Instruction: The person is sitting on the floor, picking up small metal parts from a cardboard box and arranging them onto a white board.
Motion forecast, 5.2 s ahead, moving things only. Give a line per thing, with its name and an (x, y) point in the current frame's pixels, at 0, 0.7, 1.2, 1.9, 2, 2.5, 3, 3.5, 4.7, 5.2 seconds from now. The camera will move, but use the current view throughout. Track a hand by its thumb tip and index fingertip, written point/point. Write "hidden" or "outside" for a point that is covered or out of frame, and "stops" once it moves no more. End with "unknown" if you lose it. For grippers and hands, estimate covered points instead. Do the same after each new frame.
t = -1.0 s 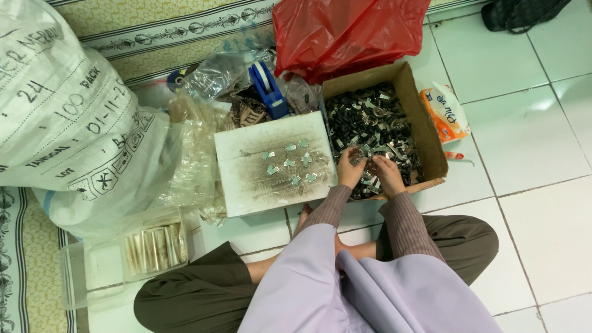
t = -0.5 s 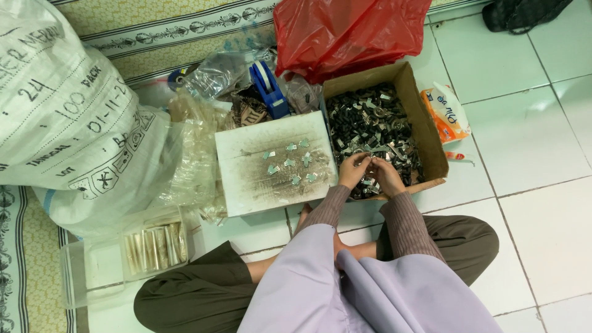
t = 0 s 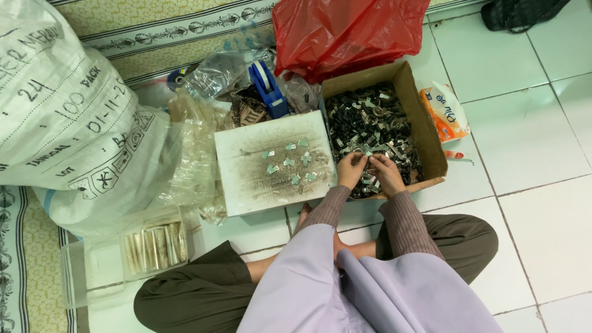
small silver metal clip: (367, 154) (367, 152) (284, 178) (276, 185) stops
left hand: (366, 155)/(364, 154) (366, 153)/(365, 150) (291, 180)/(283, 180) (276, 189)/(273, 189) (276, 188)/(273, 189) (279, 189)/(269, 184) (282, 192)/(273, 180) (362, 160)/(362, 147) (355, 181)/(354, 170) (355, 179)/(355, 175)
right hand: (369, 157)/(368, 156) (378, 157)/(380, 159) (325, 169)/(322, 172) (283, 185)/(283, 183) (282, 184)/(282, 180) (280, 184)/(280, 180) (316, 165)/(314, 160) (365, 158)/(365, 155) (362, 183)/(363, 169) (357, 180)/(360, 174)

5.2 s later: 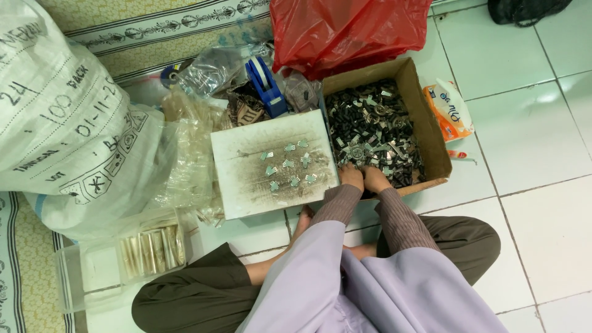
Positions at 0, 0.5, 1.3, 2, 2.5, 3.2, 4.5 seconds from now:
small silver metal clip: hidden hidden (363, 156) (364, 142) (365, 143) (370, 144) (260, 183)
left hand: (354, 176)/(355, 172) (355, 171)/(354, 156) (364, 162)/(364, 155) (362, 142)/(358, 136) (365, 141)/(362, 136) (372, 143)/(370, 139) (258, 186)/(255, 179)
right hand: (357, 178)/(360, 172) (357, 175)/(369, 161) (362, 156)/(365, 154) (374, 143)/(370, 140) (369, 146)/(368, 142) (370, 146)/(369, 145) (261, 181)/(263, 175)

